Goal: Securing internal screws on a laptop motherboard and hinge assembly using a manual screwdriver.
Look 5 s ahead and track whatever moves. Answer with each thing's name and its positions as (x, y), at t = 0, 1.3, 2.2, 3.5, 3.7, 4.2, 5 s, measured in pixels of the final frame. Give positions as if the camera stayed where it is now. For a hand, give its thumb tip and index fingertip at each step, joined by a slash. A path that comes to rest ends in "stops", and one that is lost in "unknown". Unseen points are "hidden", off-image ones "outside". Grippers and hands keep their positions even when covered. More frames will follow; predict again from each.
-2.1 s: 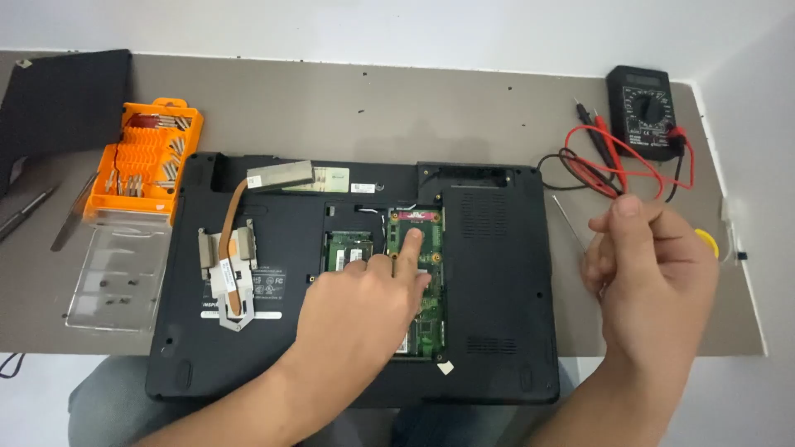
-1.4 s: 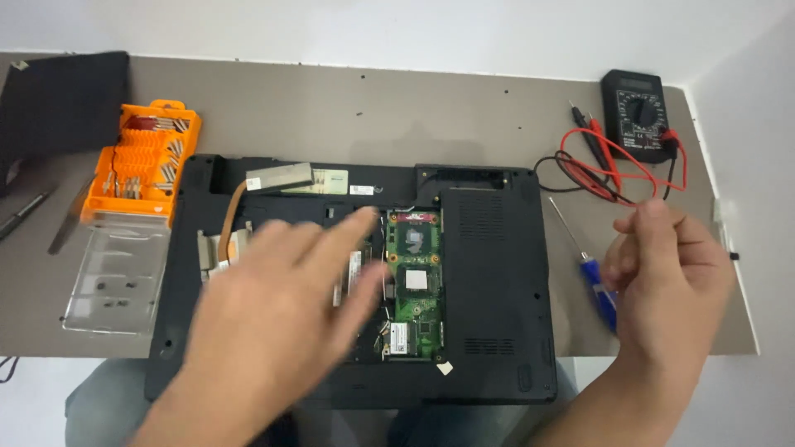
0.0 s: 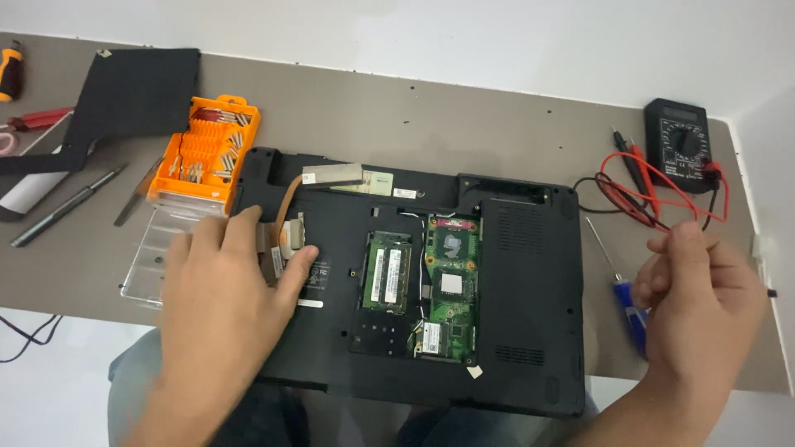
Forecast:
metal heatsink with copper heat pipe: (276, 233) (318, 223) (471, 224) (479, 217) (481, 215) (481, 214) (477, 227)
left hand: (309, 253)/(258, 219) (335, 234)/(291, 209) (485, 238)/(449, 227) (482, 244)/(470, 226) (482, 245)/(472, 218) (486, 241)/(473, 211) (481, 249)/(467, 216)
right hand: (686, 222)/(650, 251) (698, 217)/(646, 245) (557, 234)/(555, 186) (536, 237)/(551, 193) (522, 241)/(546, 190) (516, 240)/(544, 187) (510, 243)/(524, 200)

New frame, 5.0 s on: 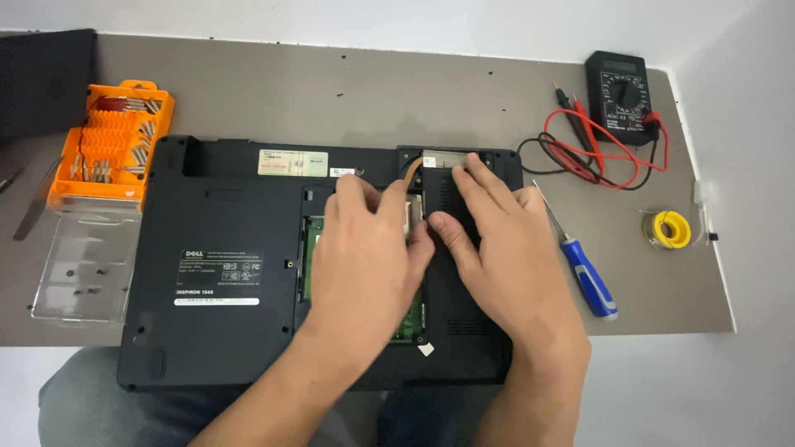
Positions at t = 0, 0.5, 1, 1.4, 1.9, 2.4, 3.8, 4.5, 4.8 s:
metal heatsink with copper heat pipe: (406, 205) (404, 213) (399, 217) (395, 217) (393, 225) (390, 233) (375, 220) stops
blue and gray handled screwdriver: (570, 247) (570, 247) (570, 247) (570, 247) (570, 247) (570, 247) (399, 147) (364, 146) (361, 149)
left hand: (415, 228)/(398, 193) (409, 246)/(405, 204) (397, 236)/(392, 210) (394, 231)/(386, 203) (380, 234)/(399, 185) (377, 246)/(388, 210) (406, 314)/(394, 253) stops
right hand: (439, 219)/(454, 171) (433, 229)/(442, 176) (418, 239)/(413, 198) (440, 215)/(441, 183) (443, 207)/(444, 168) (524, 215)/(535, 184) (410, 68)/(418, 90) (365, 99)/(383, 104) (356, 106)/(377, 104)

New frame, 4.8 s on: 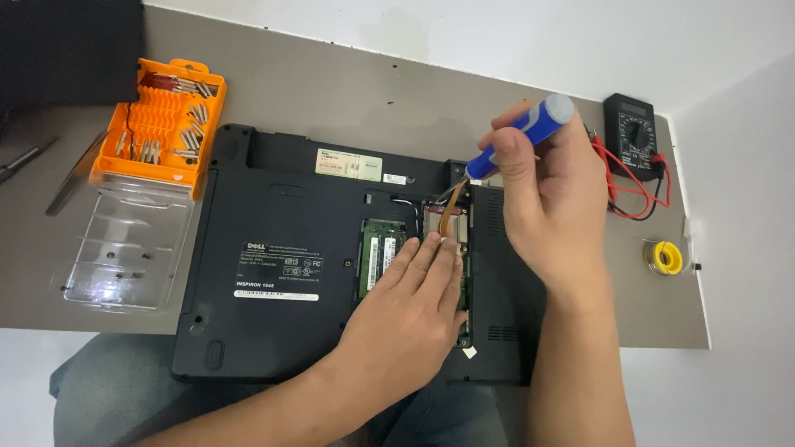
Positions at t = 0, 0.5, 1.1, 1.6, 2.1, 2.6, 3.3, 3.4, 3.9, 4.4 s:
blue and gray handled screwdriver: (482, 165) (477, 175) (473, 185) (464, 178) (462, 174) (468, 178) (466, 179) (469, 182) (466, 182) (462, 174)
right hand: (504, 130)/(501, 128) (516, 137)/(537, 153) (474, 172)/(513, 145) (467, 158)/(513, 148) (518, 163)/(521, 142) (497, 151)/(554, 137) (516, 169)/(530, 146) (489, 168)/(565, 149) (480, 178)/(524, 132) (467, 152)/(514, 134)

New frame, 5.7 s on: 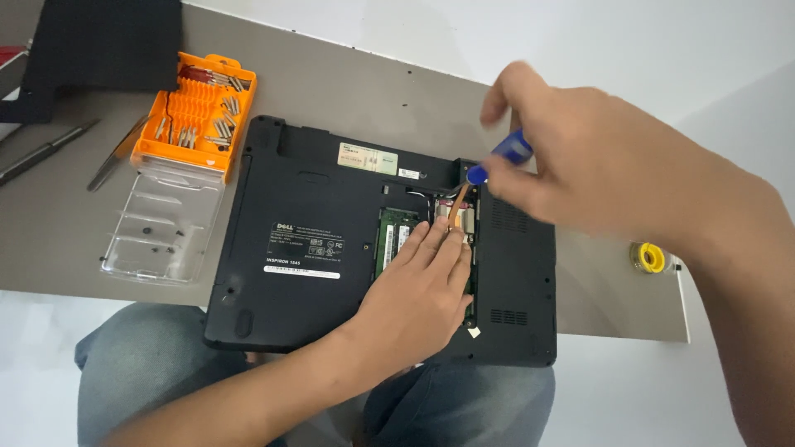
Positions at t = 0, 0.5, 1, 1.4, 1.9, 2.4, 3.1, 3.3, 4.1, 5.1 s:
blue and gray handled screwdriver: (479, 174) (472, 170) (540, 175) (545, 175) (539, 176) (538, 173) (536, 170) (539, 175) (527, 182) (525, 175)
right hand: (489, 169)/(501, 131) (471, 164)/(490, 118) (578, 132)/(589, 141) (587, 130)/(597, 144) (568, 132)/(583, 146) (566, 132)/(584, 142) (562, 171)/(578, 137) (569, 158)/(593, 171) (547, 174)/(585, 164) (538, 144)/(613, 193)

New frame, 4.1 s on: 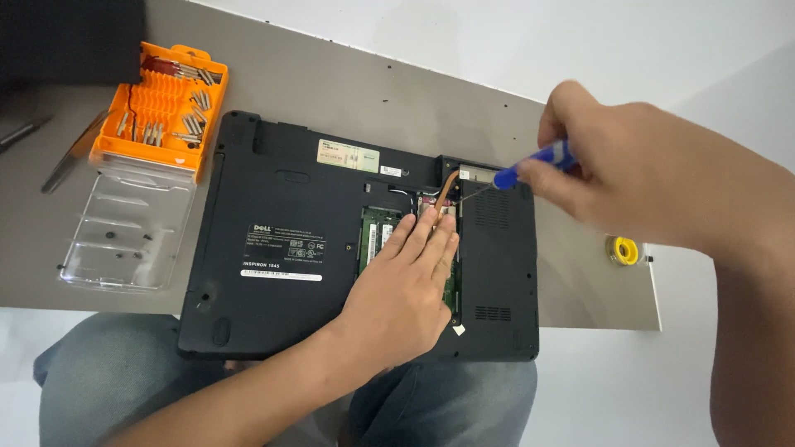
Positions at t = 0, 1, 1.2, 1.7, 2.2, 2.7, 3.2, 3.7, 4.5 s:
blue and gray handled screwdriver: (507, 179) (506, 171) (502, 171) (498, 171) (499, 174) (505, 171) (498, 179) (556, 203) (527, 212)
left hand: (444, 295)/(458, 235) (447, 296)/(457, 236) (447, 296)/(457, 237) (448, 299)/(456, 238) (445, 298)/(455, 238) (443, 299)/(454, 237) (446, 300)/(455, 238) (441, 293)/(447, 262) (438, 282)/(446, 266)
right hand: (527, 170)/(563, 160) (518, 140)/(591, 188) (541, 169)/(559, 142) (512, 135)/(583, 194) (531, 151)/(565, 151) (517, 135)/(571, 118) (502, 157)/(576, 176) (604, 162)/(613, 172) (566, 175)/(573, 187)

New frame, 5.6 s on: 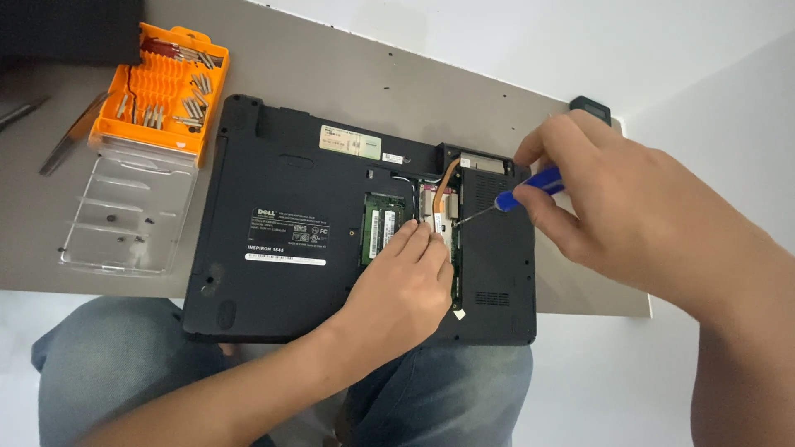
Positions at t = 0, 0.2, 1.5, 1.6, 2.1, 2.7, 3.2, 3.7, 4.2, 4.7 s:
right hand: (527, 195)/(540, 172) (537, 200)/(537, 177) (507, 169)/(546, 168) (501, 169)/(538, 186) (510, 187)/(545, 174) (500, 194)/(543, 168) (491, 191)/(514, 165) (510, 187)/(494, 136) (511, 209)/(511, 163) (488, 204)/(522, 149)

